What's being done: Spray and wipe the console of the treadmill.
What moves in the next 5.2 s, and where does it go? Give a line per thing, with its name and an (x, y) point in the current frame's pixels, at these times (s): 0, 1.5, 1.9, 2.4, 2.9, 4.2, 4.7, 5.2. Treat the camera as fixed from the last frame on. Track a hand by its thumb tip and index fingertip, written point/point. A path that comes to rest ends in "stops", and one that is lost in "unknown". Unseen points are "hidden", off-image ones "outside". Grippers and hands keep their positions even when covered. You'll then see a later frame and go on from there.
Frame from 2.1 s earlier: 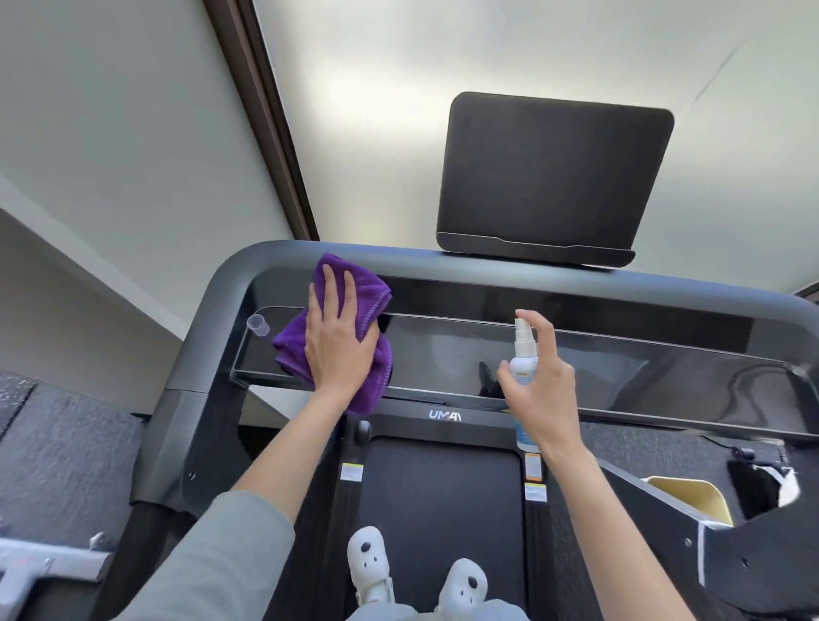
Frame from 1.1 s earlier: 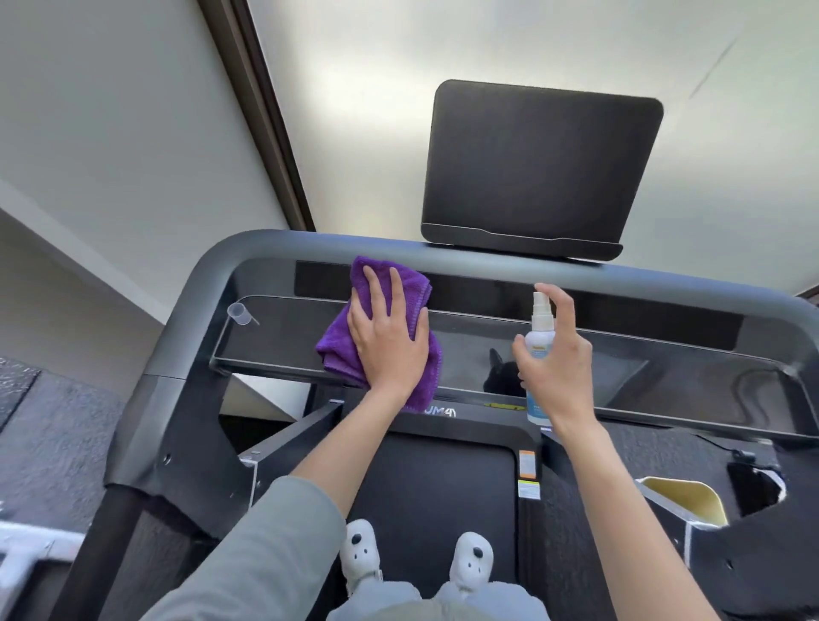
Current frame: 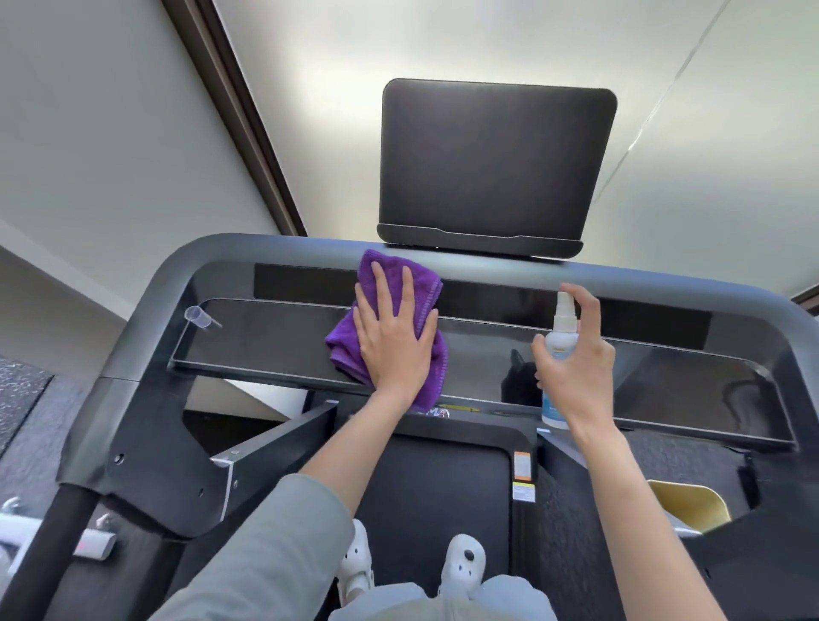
purple microfiber cloth: (389, 329) (606, 344) (642, 351) (581, 349) (720, 371) (710, 387) (648, 356) (476, 326)
white spray bottle with blue label: (562, 359) (761, 422) (802, 436) (776, 425) outside outside outside (672, 402)
left hand: (432, 310)/(399, 270) (656, 352)/(644, 298) (682, 363)/(683, 318) (632, 355)/(623, 308) (781, 389)/(779, 349) (755, 414)/(784, 374) (680, 373)/(704, 327) (502, 335)/(504, 278)
right hand: (542, 337)/(558, 287) (735, 391)/(787, 351) (779, 401)/outside (757, 397)/(808, 358) outside outside outside (653, 374)/(692, 324)

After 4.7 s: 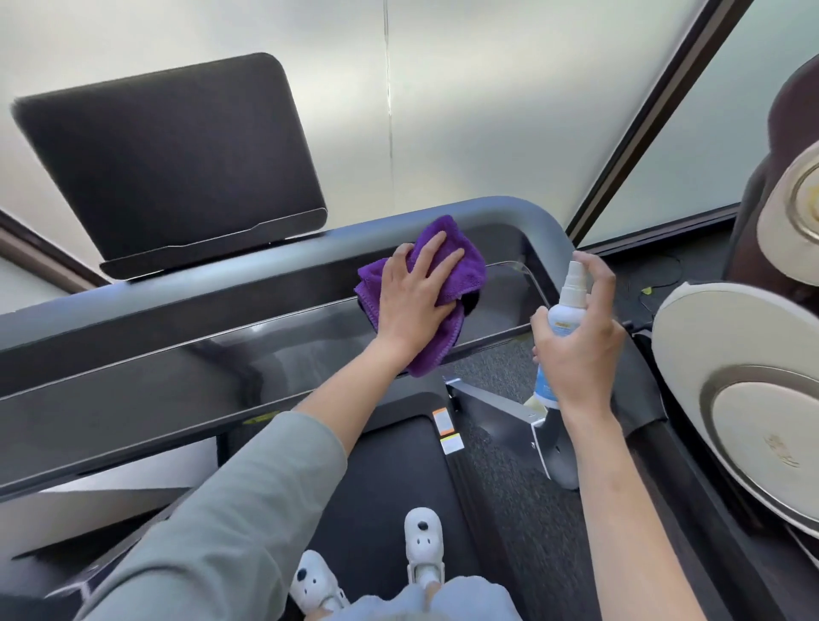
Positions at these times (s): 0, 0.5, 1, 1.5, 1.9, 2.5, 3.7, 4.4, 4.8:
purple microfiber cloth: (421, 292) (251, 329) (59, 399) (1, 437) outside (71, 401) (288, 329) (471, 294) (460, 293)
white spray bottle with blue label: (562, 333) (414, 331) (230, 351) (159, 381) (143, 369) (223, 352) (417, 298) (566, 308) (557, 312)
left hand: (450, 296)/(453, 249) (284, 327)/(255, 272) (98, 381)/(41, 335) (39, 416)/outside (39, 404)/outside (89, 362)/(63, 327) (316, 295)/(271, 265) (506, 271)/(483, 236) (489, 279)/(480, 243)
right hand: (546, 311)/(571, 258) (395, 312)/(399, 255) (207, 335)/(189, 276) (149, 360)/(111, 302) (130, 351)/(91, 292) (206, 335)/(187, 276) (397, 282)/(399, 226) (543, 286)/(567, 233) (534, 289)/(559, 237)

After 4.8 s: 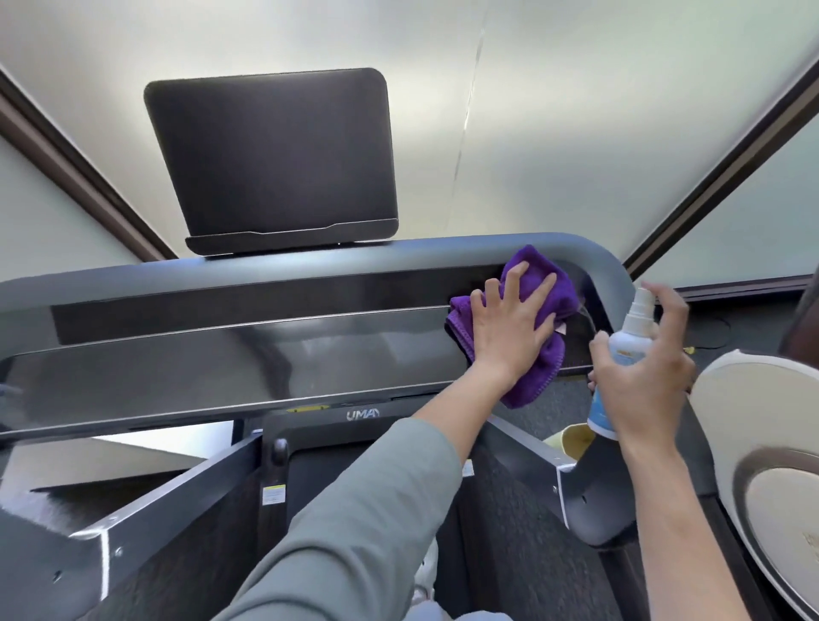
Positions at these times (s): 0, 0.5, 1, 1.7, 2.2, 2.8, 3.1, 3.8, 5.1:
purple microfiber cloth: (514, 323) (310, 337) (114, 368) (89, 376) (137, 369) (331, 337) (402, 326) (525, 334) (159, 360)
white spray bottle with blue label: (623, 362) (458, 339) (301, 319) (287, 353) (293, 347) (426, 331) (525, 343) (651, 391) (363, 349)
left hand: (547, 314)/(543, 277) (333, 314)/(320, 276) (134, 339)/(108, 302) (109, 339)/(69, 315) (167, 332)/(123, 304) (364, 312)/(333, 277) (440, 308)/(412, 271) (553, 344)/(573, 325) (190, 360)/(197, 322)
right hand: (601, 334)/(638, 287) (438, 316)/(453, 264) (285, 299)/(279, 240) (274, 329)/(262, 270) (278, 321)/(270, 263) (407, 306)/(418, 249) (503, 318)/(527, 262) (628, 359)/(671, 313) (348, 325)/(357, 274)

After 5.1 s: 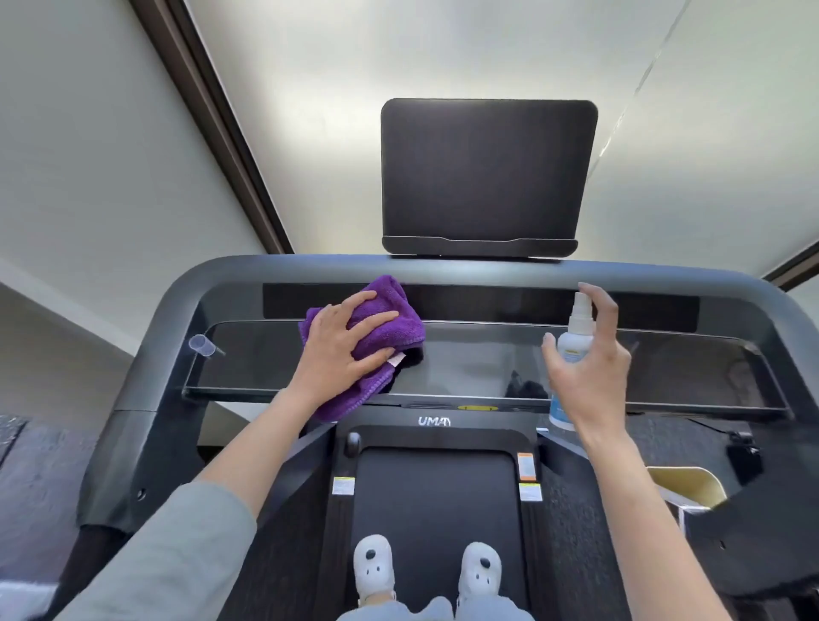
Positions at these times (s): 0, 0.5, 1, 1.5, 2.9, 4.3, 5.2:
purple microfiber cloth: (362, 343) (360, 345) (361, 347) (401, 180) (421, 206) (515, 148) (554, 170)
white spray bottle with blue label: (572, 360) (532, 259) (554, 240) (567, 270) (598, 246) (652, 269) (678, 284)
left hand: (393, 347)/(392, 313) (401, 348)/(391, 304) (396, 349)/(381, 295) (425, 174)/(399, 118) (442, 199)/(425, 145) (532, 162)/(534, 100) (573, 199)/(596, 151)
right hand: (551, 335)/(581, 289) (517, 237)/(539, 178) (549, 223)/(570, 166) (550, 251)/(573, 192) (577, 228)/(607, 172) (624, 248)/(668, 192) (648, 262)/(696, 207)

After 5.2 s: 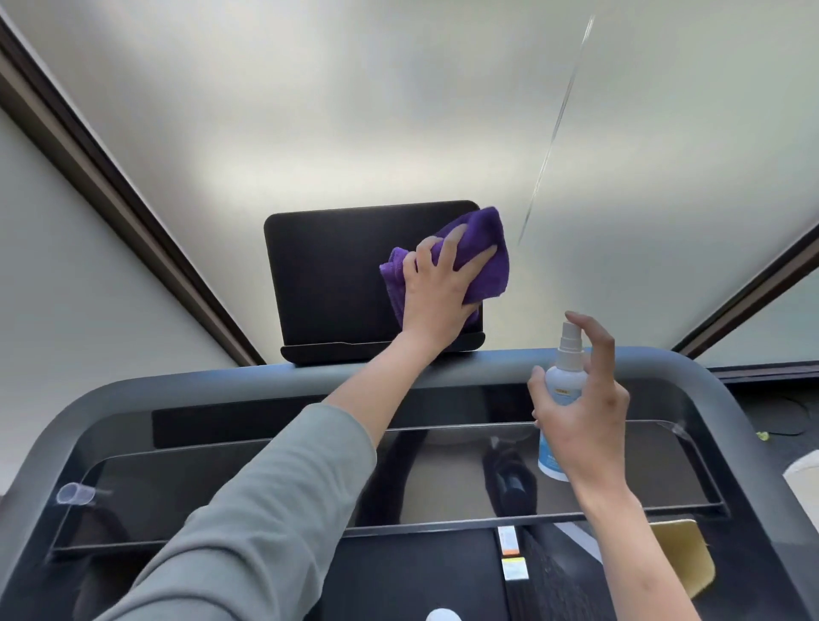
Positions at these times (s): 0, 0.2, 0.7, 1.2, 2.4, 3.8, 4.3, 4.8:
purple microfiber cloth: (449, 266) (432, 314) (449, 356) (445, 356) (256, 393) (206, 459) (193, 481) (183, 475)
white spray bottle with blue label: (564, 399) (568, 402) (564, 424) (562, 414) (470, 424) (369, 423) (352, 471) (381, 490)
left hand: (472, 293)/(486, 246) (458, 333)/(466, 303) (481, 368)/(476, 326) (474, 369)/(477, 324) (289, 379)/(263, 346) (240, 446)/(210, 399) (231, 459)/(194, 429) (215, 447)/(174, 423)
right hand: (537, 371)/(567, 319) (539, 370)/(571, 316) (535, 392)/(566, 337) (532, 382)/(562, 327) (446, 395)/(462, 341) (352, 398)/(354, 342) (337, 442)/(334, 386) (359, 458)/(360, 402)

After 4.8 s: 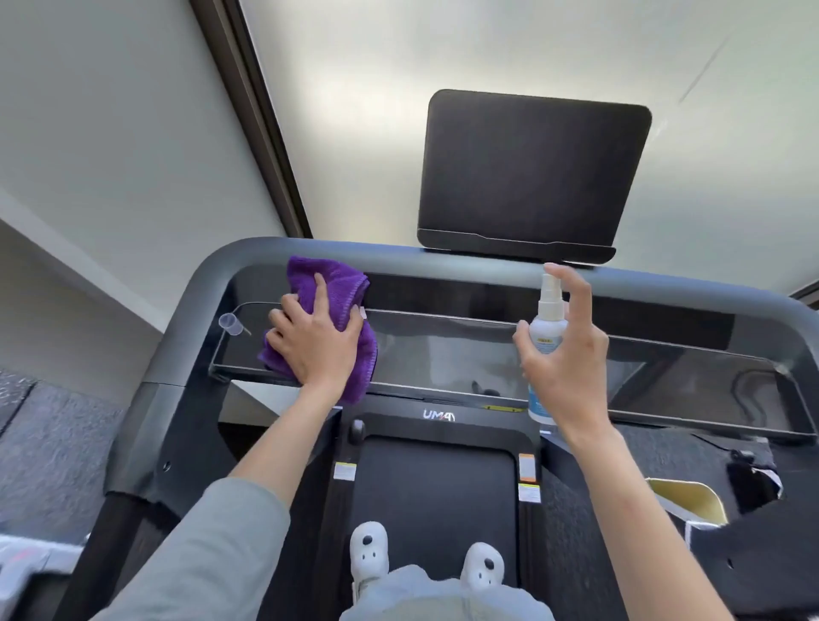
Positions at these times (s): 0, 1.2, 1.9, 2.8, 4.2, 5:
purple microfiber cloth: (321, 328) (618, 355) (731, 380) (730, 383) (745, 371) (797, 360)
white spray bottle with blue label: (548, 348) (801, 413) outside outside outside outside
left hand: (351, 308)/(314, 281) (662, 346)/(623, 305) (760, 406)/(792, 380) (768, 415)/(801, 382) (785, 384)/(804, 347) outside
right hand: (521, 323)/(545, 267) (771, 381)/outside outside outside outside outside

